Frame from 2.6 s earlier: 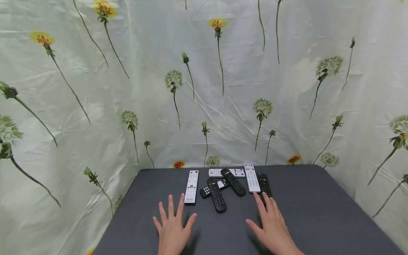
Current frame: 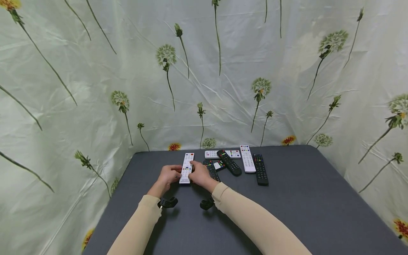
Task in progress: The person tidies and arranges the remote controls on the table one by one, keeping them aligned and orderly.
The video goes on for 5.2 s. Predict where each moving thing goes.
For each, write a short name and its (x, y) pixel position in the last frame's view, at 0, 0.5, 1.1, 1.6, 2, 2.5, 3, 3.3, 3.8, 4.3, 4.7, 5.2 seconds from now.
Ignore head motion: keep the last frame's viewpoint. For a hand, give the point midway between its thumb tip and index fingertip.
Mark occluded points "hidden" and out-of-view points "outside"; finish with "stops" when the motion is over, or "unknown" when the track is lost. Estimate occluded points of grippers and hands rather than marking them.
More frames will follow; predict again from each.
long white remote control: (187, 169) (185, 169) (183, 168) (180, 169) (175, 172) (168, 179) (160, 189) (157, 197) (155, 205) (153, 210) stops
left hand: (179, 172) (178, 173) (177, 170) (173, 171) (167, 173) (159, 180) (152, 191) (149, 197) (147, 204) stops
right hand: (188, 169) (187, 170) (186, 170) (182, 170) (177, 171) (172, 178) (165, 187) (164, 194) (160, 204) (159, 208) stops

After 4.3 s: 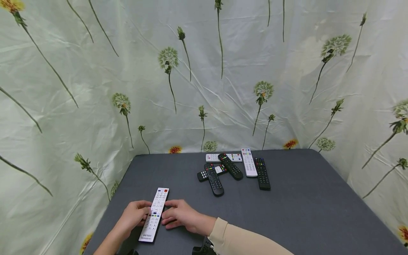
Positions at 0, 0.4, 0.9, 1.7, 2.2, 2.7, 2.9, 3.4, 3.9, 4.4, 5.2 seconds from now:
left hand: (148, 210) (148, 208) (148, 208) (151, 194) (160, 182) (178, 174) (184, 173) (195, 173) (203, 176) (207, 180) (207, 180)
right hand: (160, 212) (160, 212) (160, 211) (162, 205) (172, 194) (191, 177) (198, 173) (213, 166) (218, 170) (216, 175) (215, 178)

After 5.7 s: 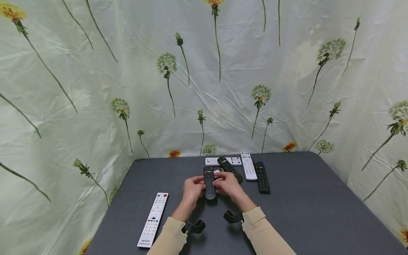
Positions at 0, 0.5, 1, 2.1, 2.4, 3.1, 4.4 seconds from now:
rounded black remote control: (209, 183) (202, 184) (193, 189) (174, 209) (173, 214) (173, 218) (171, 223)
left hand: (203, 183) (195, 183) (186, 187) (166, 205) (165, 207) (168, 211) (179, 184)
right hand: (212, 180) (207, 180) (198, 184) (180, 205) (178, 209) (178, 217) (192, 191)

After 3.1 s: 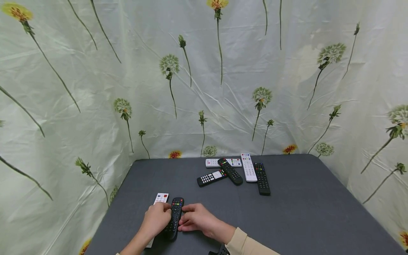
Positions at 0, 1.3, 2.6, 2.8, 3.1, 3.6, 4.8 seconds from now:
left hand: (168, 211) (180, 184) (206, 169) (207, 170) (205, 174) stops
right hand: (178, 217) (193, 192) (217, 173) (219, 174) (216, 177) (212, 180) (211, 179)

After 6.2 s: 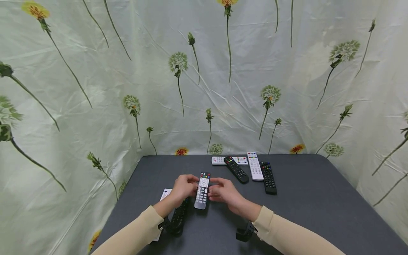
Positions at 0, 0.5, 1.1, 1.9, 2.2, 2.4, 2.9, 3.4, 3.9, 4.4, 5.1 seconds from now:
black remote control with white buttons: (203, 191) (202, 203) (198, 211) (197, 215) (196, 214) (196, 214) (204, 205) stops
left hand: (196, 185) (196, 197) (192, 205) (192, 210) (193, 209) (193, 208) (203, 195) (215, 182) (225, 169) (226, 166) (229, 167)
right hand: (208, 187) (208, 200) (206, 208) (204, 212) (204, 212) (206, 210) (211, 200) (222, 185) (235, 171) (239, 164) (239, 166)

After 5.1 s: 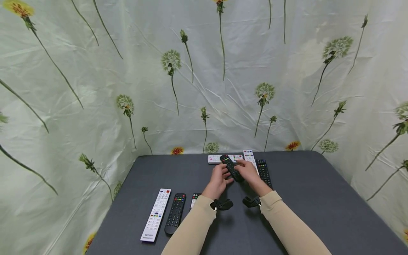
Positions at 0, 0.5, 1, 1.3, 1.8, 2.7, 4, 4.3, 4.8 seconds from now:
rounded black remote control: (231, 168) (230, 170) (229, 169) (229, 169) (227, 170) (219, 183) (214, 209) (213, 212) (214, 215)
left hand: (224, 166) (224, 172) (224, 172) (224, 171) (222, 172) (214, 184) (208, 206) stops
right hand: (234, 164) (234, 170) (233, 170) (232, 169) (230, 169) (223, 180) (218, 204) (218, 207) (218, 211)

